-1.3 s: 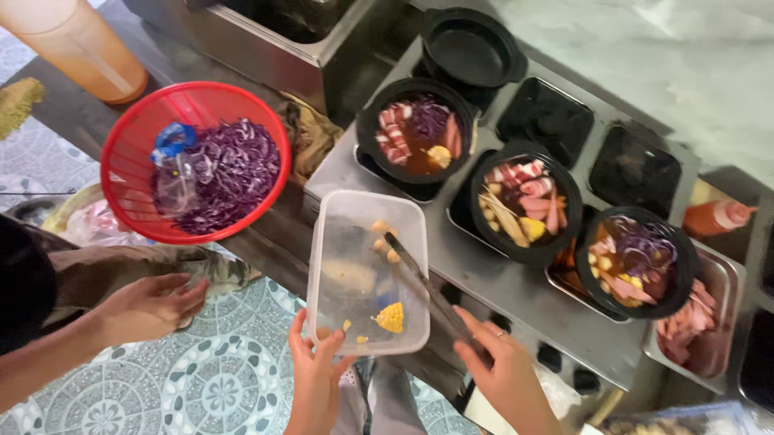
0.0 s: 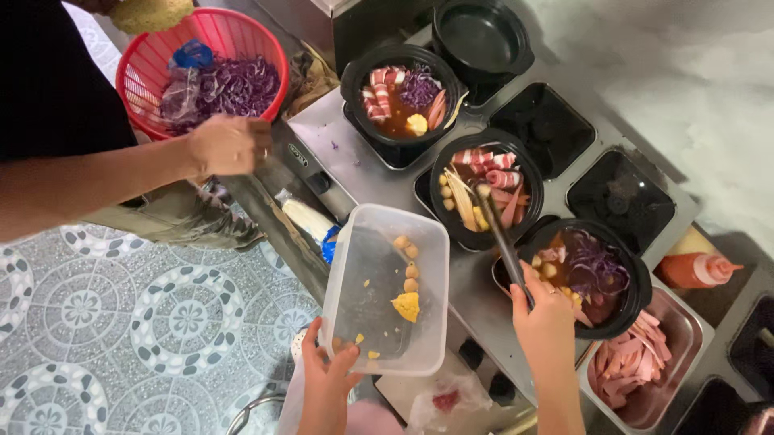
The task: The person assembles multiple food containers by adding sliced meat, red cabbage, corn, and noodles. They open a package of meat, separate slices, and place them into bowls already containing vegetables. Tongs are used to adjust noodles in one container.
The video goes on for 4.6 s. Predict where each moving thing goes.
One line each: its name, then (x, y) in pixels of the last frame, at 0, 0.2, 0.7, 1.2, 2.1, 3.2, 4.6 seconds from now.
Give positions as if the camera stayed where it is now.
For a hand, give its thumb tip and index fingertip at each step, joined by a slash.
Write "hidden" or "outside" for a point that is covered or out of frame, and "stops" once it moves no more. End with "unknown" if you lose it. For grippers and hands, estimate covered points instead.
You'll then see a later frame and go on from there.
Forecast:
metal tongs: (503, 242) (471, 277) (490, 214) (482, 199) (462, 290) (497, 217) (492, 201)
small tan fish ball: (483, 191) (437, 221) (395, 267) hidden hidden hidden hidden
small tan fish ball: hidden hidden hidden (445, 178) (420, 240) hidden hidden
right hand: (513, 288)/(519, 261) (496, 330)/(501, 296) (518, 260)/(521, 230) (523, 223)/(508, 195) (506, 341)/(508, 307) (548, 280)/(545, 249) (531, 240)/(524, 216)

